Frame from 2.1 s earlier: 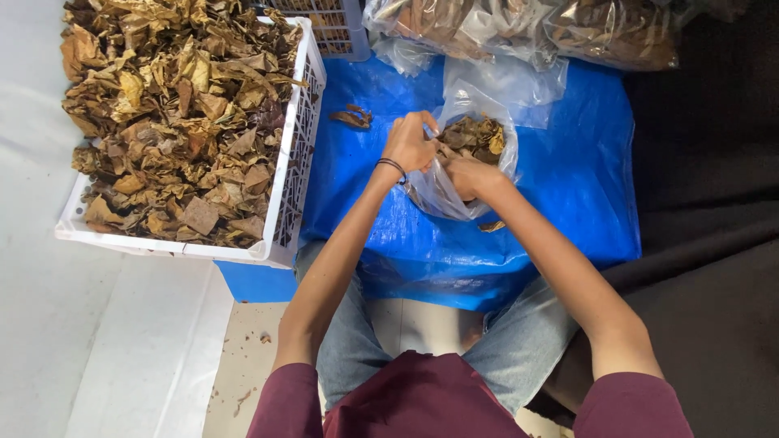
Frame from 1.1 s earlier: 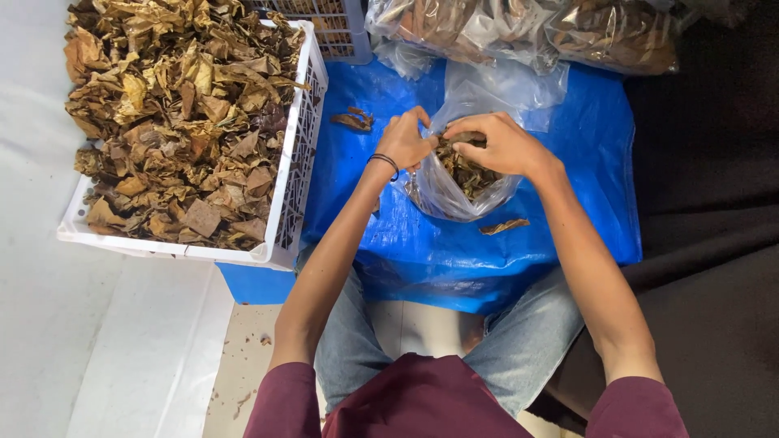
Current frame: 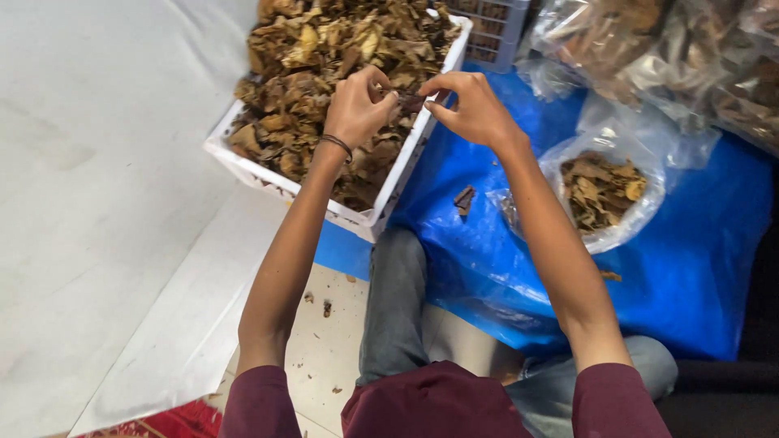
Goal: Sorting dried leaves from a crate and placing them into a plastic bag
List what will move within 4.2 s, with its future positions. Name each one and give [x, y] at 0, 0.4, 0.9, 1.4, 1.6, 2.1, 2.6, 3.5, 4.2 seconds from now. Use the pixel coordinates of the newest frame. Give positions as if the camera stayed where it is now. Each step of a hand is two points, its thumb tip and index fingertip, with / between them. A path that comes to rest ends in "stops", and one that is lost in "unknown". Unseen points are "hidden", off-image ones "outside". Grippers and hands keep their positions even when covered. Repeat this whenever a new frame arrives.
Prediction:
handful of crumpled dried leaves: hidden hidden hidden hidden hidden hidden [288, 114] [331, 65] [599, 125]
left hand: [393, 96]/[386, 95] [282, 87]/[276, 76] [272, 114]/[261, 85] [271, 133]/[271, 112] [271, 141]/[275, 123] [277, 145]/[273, 130] [280, 140]/[273, 104] [319, 84]/[316, 46] [575, 136]/[590, 96]
right hand: [431, 104]/[425, 94] [336, 109]/[323, 72] [313, 115]/[295, 95] [302, 105]/[287, 81] [297, 86]/[285, 71] [297, 124]/[285, 108] [310, 116]/[295, 103] [352, 64]/[345, 47] [623, 139]/[621, 118]

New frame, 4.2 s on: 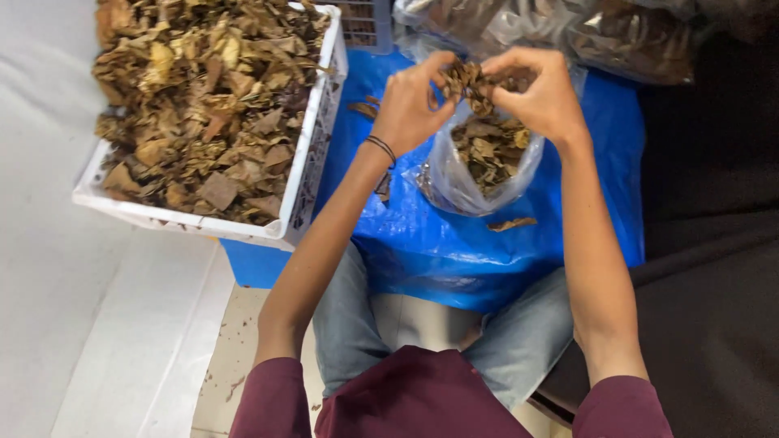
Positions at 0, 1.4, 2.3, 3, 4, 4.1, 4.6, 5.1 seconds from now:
handful of crumpled dried leaves: [469, 83] [484, 151] hidden hidden hidden hidden hidden hidden
left hand: [453, 98]/[452, 58] [454, 158]/[439, 123] [453, 155]/[445, 131] [452, 154]/[446, 136] [345, 133]/[337, 129] [322, 134]/[313, 130] [174, 151]/[166, 147] [148, 204]/[134, 176]
right hand: [492, 91]/[484, 71] [483, 180]/[477, 170] [487, 189]/[475, 182] [487, 173]/[485, 173] [385, 123]/[377, 114] [353, 127]/[344, 119] [226, 151]/[206, 138] [201, 166]/[185, 153]

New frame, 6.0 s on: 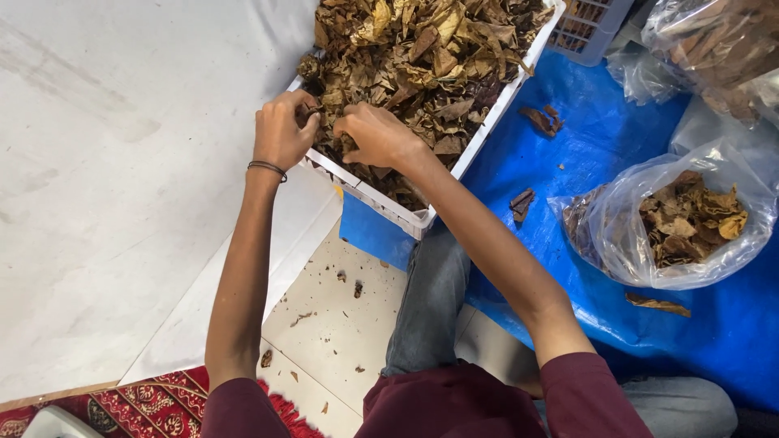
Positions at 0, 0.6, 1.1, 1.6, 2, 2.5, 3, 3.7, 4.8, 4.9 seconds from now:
handful of flat brown dried leaves: hidden hidden hidden [356, 124] [355, 120] [364, 89] [390, 58] [629, 60] outside outside
left hand: [314, 118]/[312, 110] [303, 99]/[303, 92] [348, 156]/[349, 139] [346, 148]/[351, 124] [342, 140]/[348, 118] [336, 114]/[341, 91] [358, 76]/[357, 49] [575, 77]/[602, 44] outside outside
right hand: [345, 158]/[340, 133] [352, 105]/[353, 97] [357, 91]/[348, 80] [367, 136]/[360, 108] [374, 122]/[364, 111] [393, 98]/[385, 76] [427, 75]/[424, 61] [644, 96]/[665, 77] outside outside

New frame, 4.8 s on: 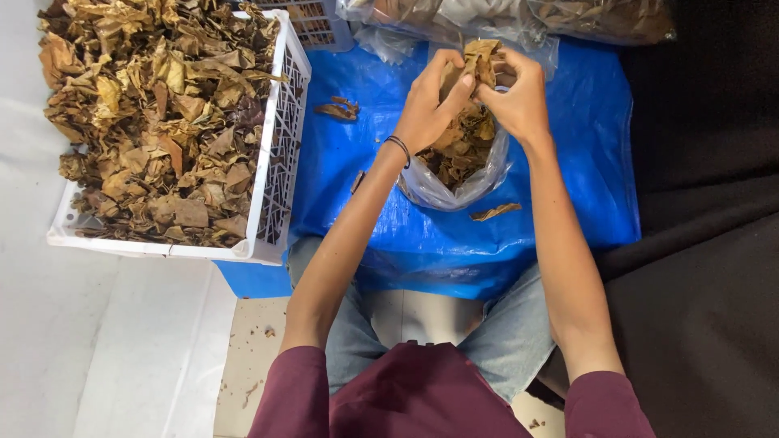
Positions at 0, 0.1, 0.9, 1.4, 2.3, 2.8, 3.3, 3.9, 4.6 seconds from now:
open clear plastic bag of dried leaves: [454, 155] [454, 155] [454, 155] [455, 148] [453, 144] [452, 140] [455, 144] [463, 140] [458, 152]
handful of flat brown dried leaves: [477, 66] [470, 73] [460, 108] [451, 114] hidden hidden hidden hidden hidden
left hand: [468, 84]/[462, 69] [464, 89]/[459, 69] [441, 123]/[454, 97] [449, 142]/[443, 144] [452, 147]/[451, 140] [443, 155]/[452, 141] [432, 155]/[447, 137] [439, 150]/[457, 133] [449, 115]/[451, 105]
right hand: [477, 88]/[477, 60] [474, 94]/[474, 61] [478, 110]/[464, 82] [467, 113]/[460, 105] [464, 113]/[457, 109] [449, 120]/[448, 112] [449, 123]/[455, 126] [456, 117]/[459, 117] [469, 110]/[468, 102]

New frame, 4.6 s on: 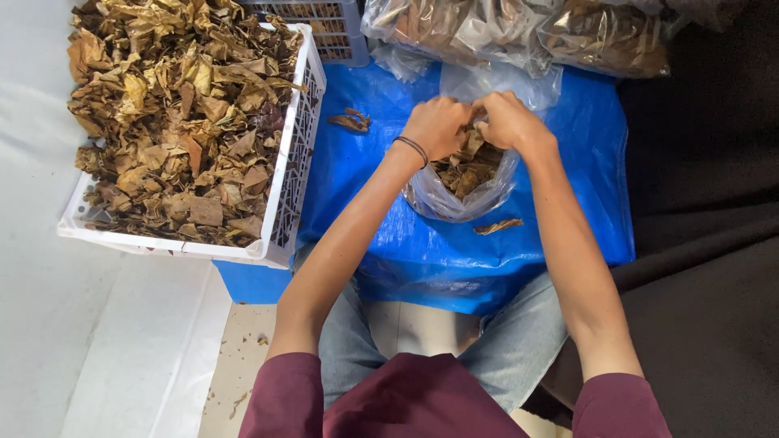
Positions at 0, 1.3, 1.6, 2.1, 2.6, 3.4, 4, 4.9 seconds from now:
open clear plastic bag of dried leaves: [461, 167] [464, 150] [465, 149] [463, 151] [463, 160] stops
left hand: [457, 130]/[458, 121] [462, 199]/[462, 203] [458, 203]/[462, 202] [443, 193]/[442, 187] [473, 168]/[468, 160] [475, 190]/[477, 148] [455, 178]/[468, 177] [411, 158]/[414, 162]
right hand: [476, 126]/[475, 120] [450, 170]/[435, 136] [441, 169]/[436, 137] [438, 155]/[436, 129] [481, 190]/[481, 177] [487, 213]/[489, 219] [501, 218]/[492, 208] [527, 180]/[518, 174]

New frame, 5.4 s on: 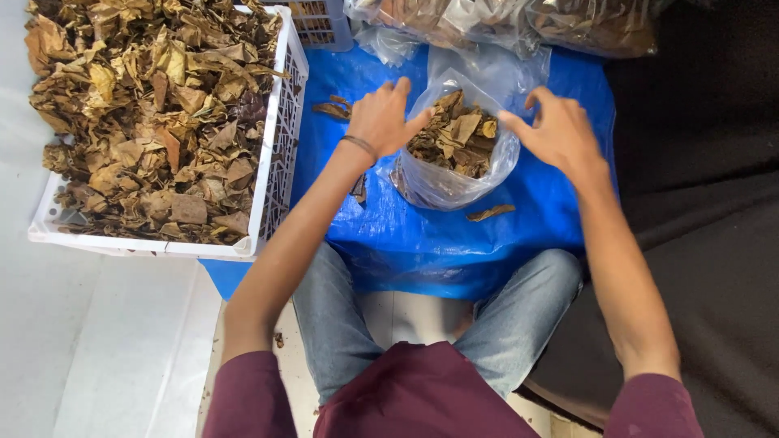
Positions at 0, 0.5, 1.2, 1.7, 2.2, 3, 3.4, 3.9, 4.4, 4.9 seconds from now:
handful of yellow-brown dried leaves: hidden hidden hidden hidden hidden [100, 81] [99, 65] [135, 29] [339, 16] [449, 109]
left hand: [427, 109]/[406, 94] [399, 123]/[387, 123] [401, 124]/[388, 127] [314, 65]/[297, 67] [132, 113]/[105, 99] [99, 119]/[90, 116] [74, 82]/[62, 68] [131, 34]/[102, 12] [334, 42]/[317, 35] [428, 127]/[429, 111]
right hand: [503, 120]/[526, 112] [516, 120]/[524, 128] [515, 120]/[522, 122] [459, 62]/[466, 53] [227, 66]/[207, 44] [121, 73]/[104, 57] [108, 38]/[108, 39] [135, 9]/outside [348, 31]/[344, 12] [448, 122]/[450, 115]

